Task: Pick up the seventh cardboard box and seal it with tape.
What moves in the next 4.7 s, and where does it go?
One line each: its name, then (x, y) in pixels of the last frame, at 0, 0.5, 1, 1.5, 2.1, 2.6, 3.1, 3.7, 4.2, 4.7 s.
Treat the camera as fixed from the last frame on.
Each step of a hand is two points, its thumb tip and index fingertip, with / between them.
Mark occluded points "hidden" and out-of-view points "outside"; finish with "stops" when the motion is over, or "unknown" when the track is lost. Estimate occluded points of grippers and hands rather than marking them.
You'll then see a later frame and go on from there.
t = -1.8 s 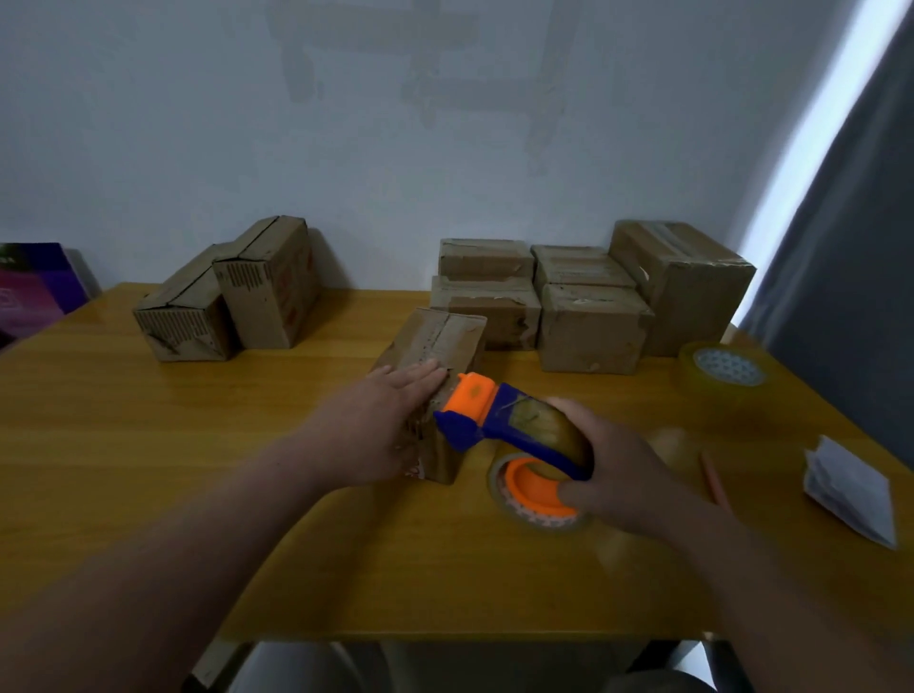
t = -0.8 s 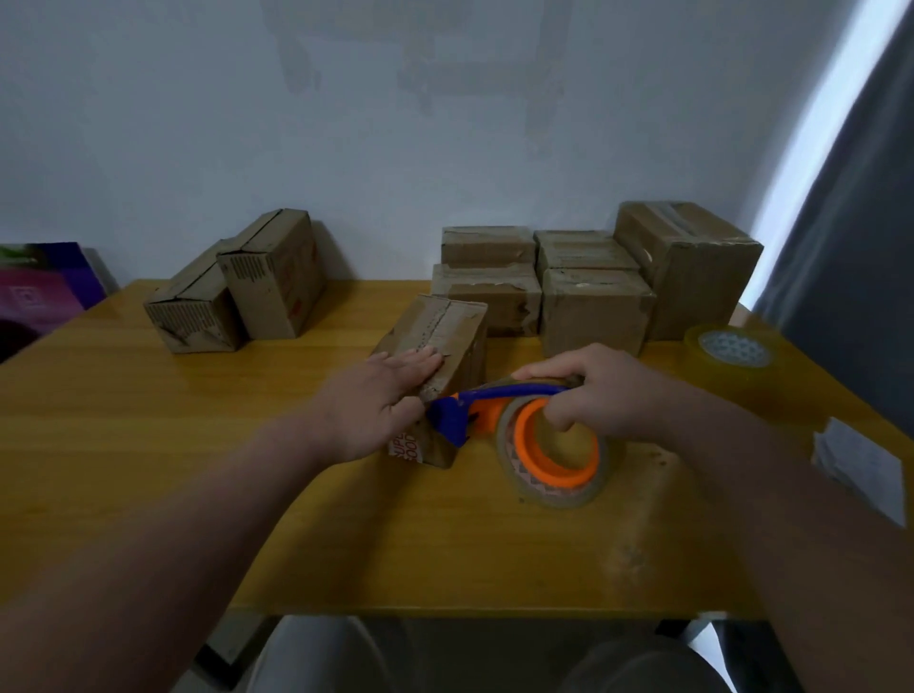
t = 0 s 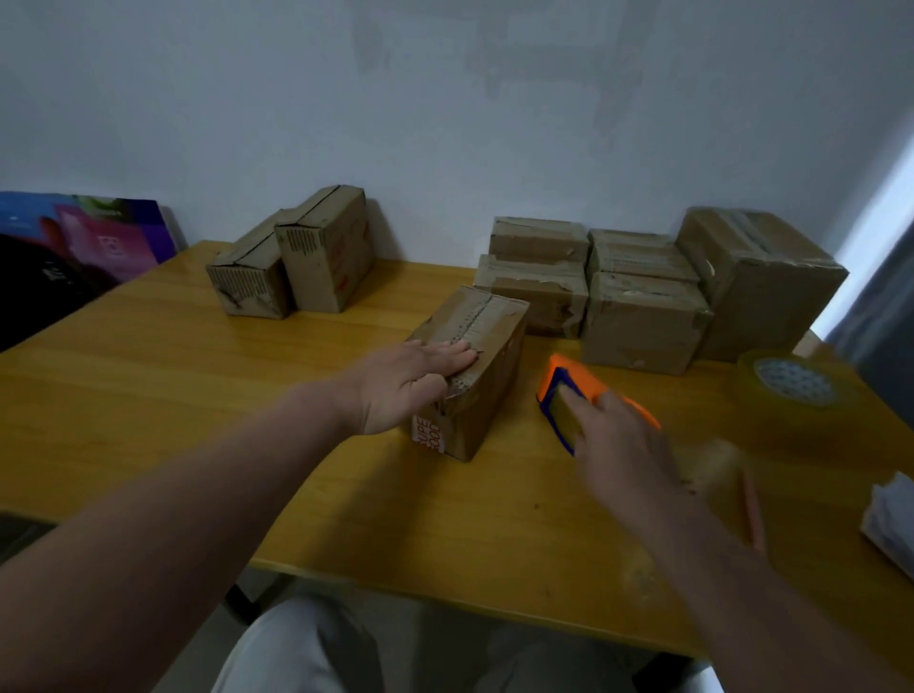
small cardboard box with red-and-white label: (468, 369) (445, 363) (445, 366) (442, 365) (440, 367) (434, 365) (398, 346) (398, 415) stops
orange and blue tape dispenser: (588, 407) (510, 416) stops
left hand: (449, 373)/(479, 348) (444, 438)/(474, 339) (441, 413)/(472, 350) (424, 389)/(473, 356) (433, 405)/(459, 344) (416, 412)/(430, 326) (387, 327)/(377, 265) (405, 317)/(416, 238) (412, 329)/(433, 252) (414, 326)/(436, 261)
right hand: (578, 432)/(563, 366) (469, 396)/(461, 406) (474, 403)/(480, 393) (438, 416)/(484, 345) (466, 401)/(457, 337) (437, 392)/(446, 368) (435, 284)/(453, 311) (444, 297)/(438, 328) (448, 309)/(441, 299) (479, 261)/(473, 290)

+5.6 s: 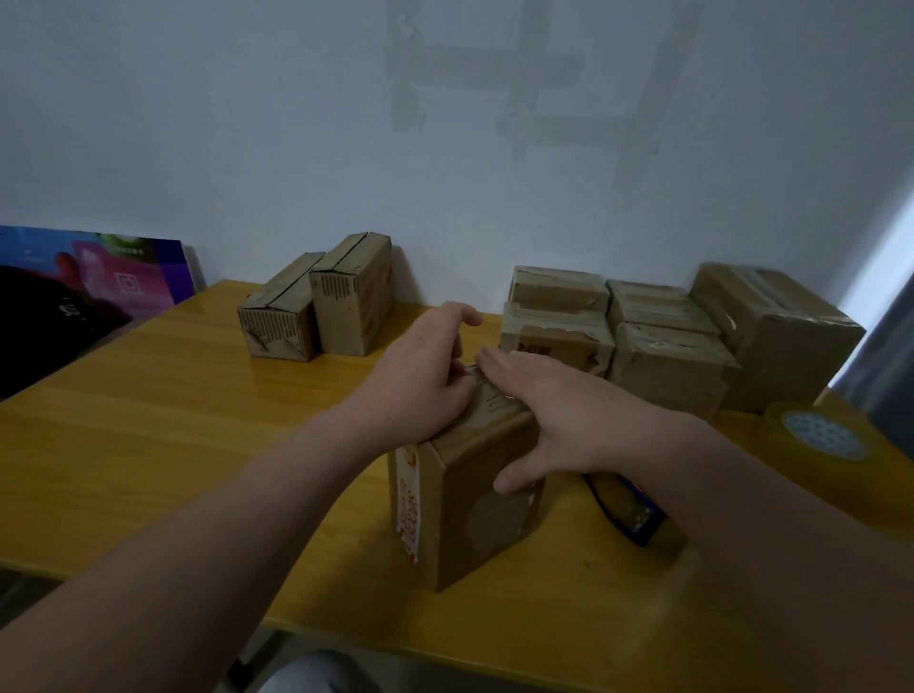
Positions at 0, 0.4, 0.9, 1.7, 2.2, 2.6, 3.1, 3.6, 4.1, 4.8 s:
small cardboard box with red-and-white label: (466, 479) (472, 479) (486, 484) (511, 439) (503, 455) (508, 444) (492, 434) (482, 435) stops
orange and blue tape dispenser: (628, 503) (628, 503) (628, 503) (646, 485) (636, 468) (652, 437) (612, 417) (605, 423) (600, 437) (613, 446)
left hand: (481, 368)/(487, 311) (481, 368)/(487, 317) (499, 374)/(500, 361) (481, 445)/(499, 345) (470, 405)/(478, 349) (568, 466)/(581, 407) (469, 448)/(508, 413) (497, 340)/(503, 395) (448, 372)/(448, 386) (410, 395)/(402, 412)
right hand: (489, 484)/(474, 343) (497, 473)/(485, 365) (535, 444)/(535, 402) (617, 449)/(611, 411) (631, 490)/(611, 407) (651, 425)/(676, 390) (611, 439)/(640, 376) (610, 457)/(624, 379) (614, 470)/(582, 356) (623, 473)/(586, 376)

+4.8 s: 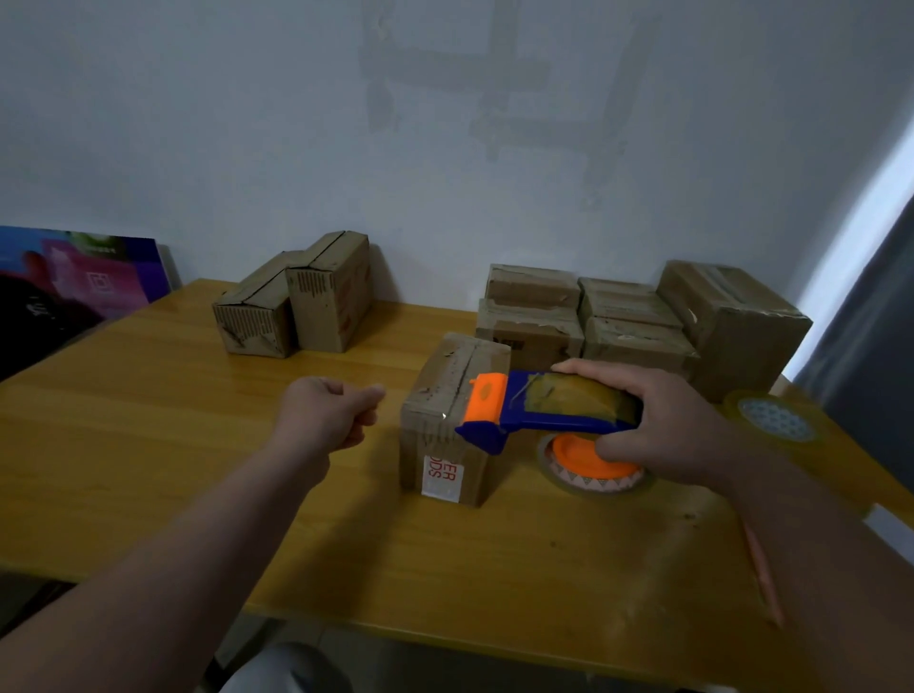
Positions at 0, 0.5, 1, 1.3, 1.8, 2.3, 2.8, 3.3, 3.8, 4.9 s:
orange and blue tape dispenser: (564, 421) (555, 435) (556, 436) (555, 436) (551, 435) (603, 446) (540, 463) (572, 464) (566, 488) (559, 468)
left hand: (382, 384)/(374, 401) (393, 411)/(395, 434) (390, 411)/(395, 372) (426, 447)/(389, 371) (449, 464)/(474, 380) (447, 462)/(473, 386) (445, 464)/(483, 383) (448, 464)/(488, 391) (442, 453)/(483, 388) (422, 427)/(483, 378)
right hand: (580, 450)/(547, 362) (575, 467)/(548, 383) (574, 469)/(552, 384) (574, 475)/(552, 384) (570, 469)/(551, 384) (630, 485)/(599, 392) (553, 494)/(546, 409) (594, 503)/(567, 404) (570, 505)/(539, 428) (535, 452)/(556, 418)

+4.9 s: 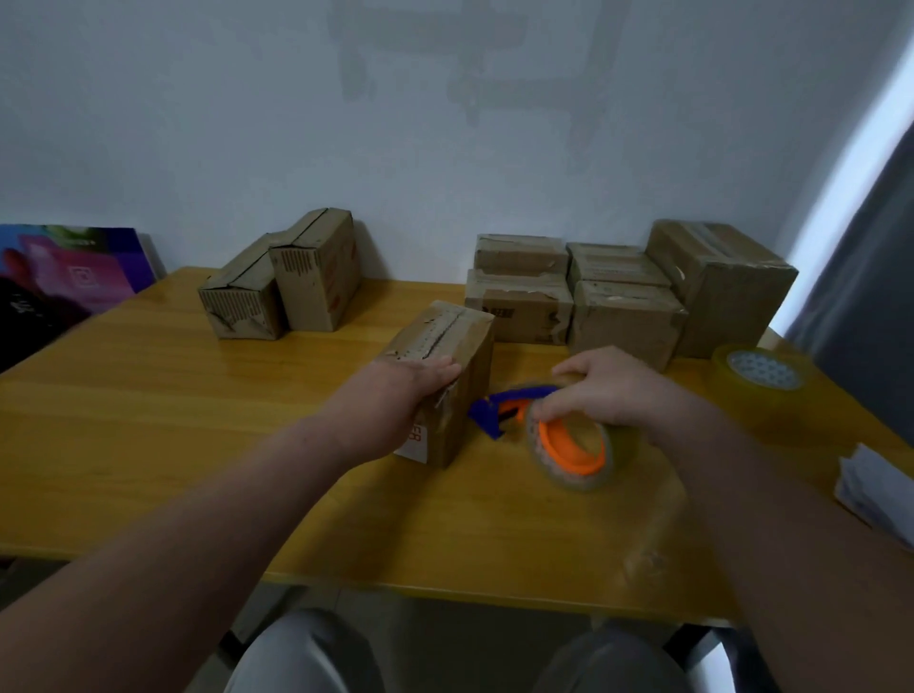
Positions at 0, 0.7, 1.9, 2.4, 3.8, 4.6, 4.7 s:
small cardboard box with red-and-white label: (440, 379) (426, 376) (463, 421) stops
orange and blue tape dispenser: (550, 426) (581, 441) (583, 452) stops
left hand: (414, 394)/(471, 343) (427, 328)/(438, 317) (495, 358)/(498, 336) (506, 355)/(503, 360) (484, 348)/(479, 299) (480, 360)/(490, 334) (477, 361)/(487, 343)
right hand: (524, 410)/(545, 378) (508, 410)/(527, 343) (524, 372)/(499, 354) (510, 361)/(500, 351) (517, 301)/(506, 328) (494, 379)/(483, 315) (488, 418)/(481, 309)

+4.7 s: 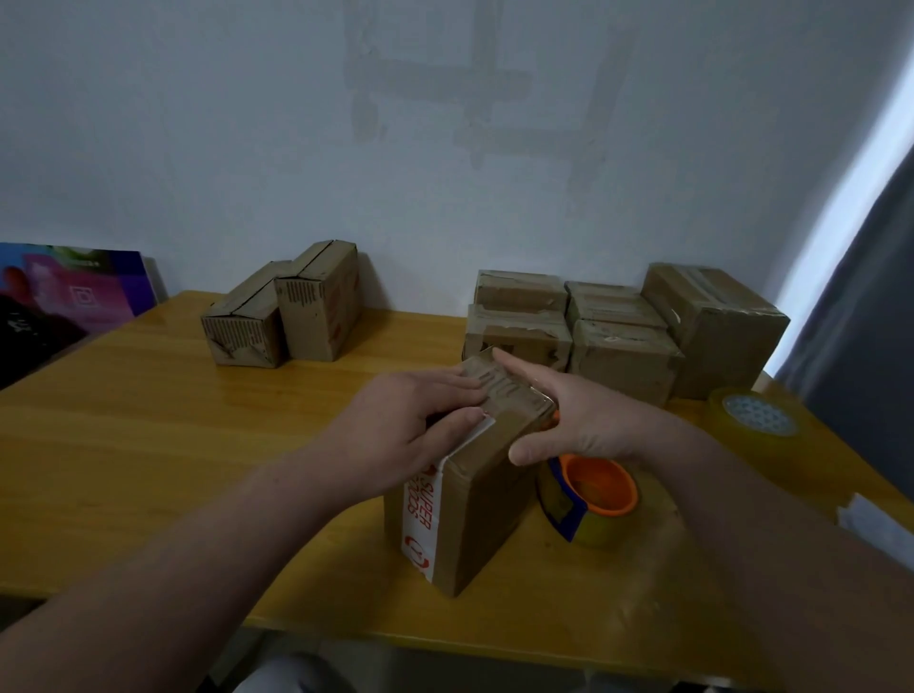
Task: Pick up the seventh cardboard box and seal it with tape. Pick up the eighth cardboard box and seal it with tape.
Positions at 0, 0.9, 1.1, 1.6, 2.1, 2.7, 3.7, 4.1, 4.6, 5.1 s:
small cardboard box with red-and-white label: (467, 472) (461, 479) (462, 487) (458, 495) (483, 506) (486, 375) (431, 336) (428, 330) (437, 326) (452, 336)
cardboard box with red printing: (318, 300) (318, 300) (318, 300) (318, 300) (318, 300) (318, 300) (318, 300) (315, 291) (327, 292) (338, 338)
left hand: (483, 407)/(491, 386) (485, 395)/(480, 414) (484, 396)/(484, 417) (480, 392)/(478, 413) (541, 445)/(478, 392) (464, 365)/(438, 267) (353, 332)/(347, 279) (327, 301)/(300, 255) (340, 299)/(319, 276) (328, 326)/(310, 291)
right hand: (492, 465)/(484, 350) (507, 507)/(465, 356) (511, 517)/(465, 366) (517, 510)/(487, 368) (541, 452)/(522, 375) (513, 382)/(524, 284) (484, 361)/(450, 297) (481, 344)/(453, 297) (480, 345)/(457, 300) (489, 365)/(475, 307)

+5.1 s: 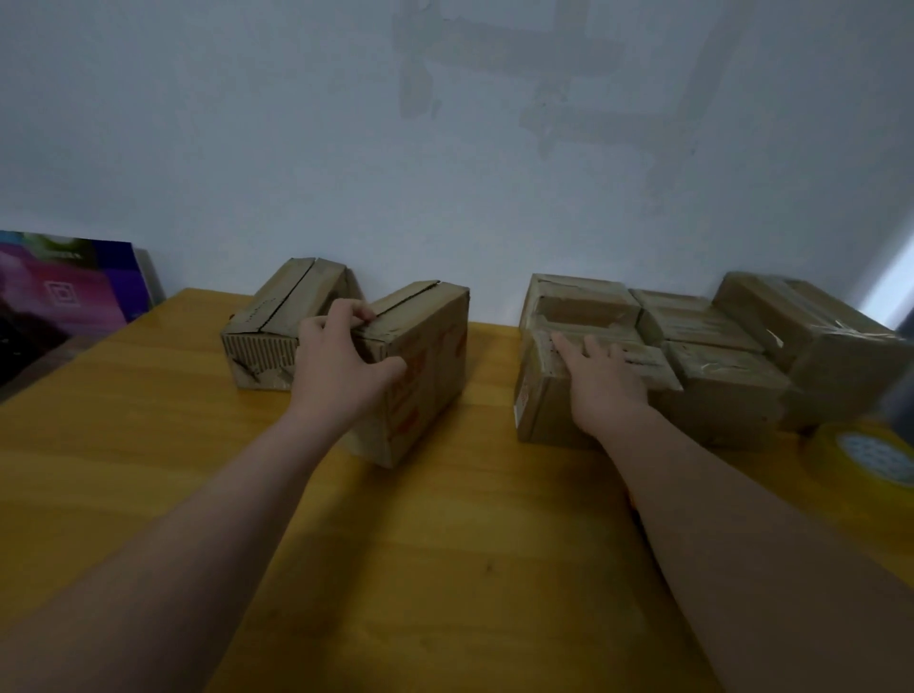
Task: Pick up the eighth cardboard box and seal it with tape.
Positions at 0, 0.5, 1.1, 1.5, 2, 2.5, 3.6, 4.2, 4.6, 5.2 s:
small cardboard box with red-and-white label: (588, 389) (694, 450) (694, 450) (694, 450) (694, 450) (694, 450) (694, 450) (694, 450) (694, 450) hidden
orange and blue tape dispenser: (638, 517) (663, 516) (697, 396) (631, 356) (606, 374) (613, 383) (593, 407) (677, 414) (702, 411) (687, 395)
cardboard box with red printing: (403, 369) (474, 521) (602, 586) (679, 595) (703, 588) (735, 610) (735, 610) (735, 610) (735, 610) (728, 584)
left hand: (398, 358)/(374, 312) (411, 516)/(405, 432) (458, 571)/(497, 479) (491, 554)/(548, 474) (532, 472)/(551, 467) (507, 356)/(520, 402) (464, 407)/(476, 427) (405, 397)/(411, 417) (433, 384)/(437, 405) (463, 350)/(478, 365)
right hand: (581, 401)/(560, 329) (681, 528)/(699, 512) (805, 430)/(796, 394) (771, 334)/(767, 321) (696, 334)/(675, 352) (727, 348)/(669, 341) (694, 455)/(641, 377) (773, 452)/(724, 377) (830, 441)/(752, 366) (803, 430)/(738, 347)

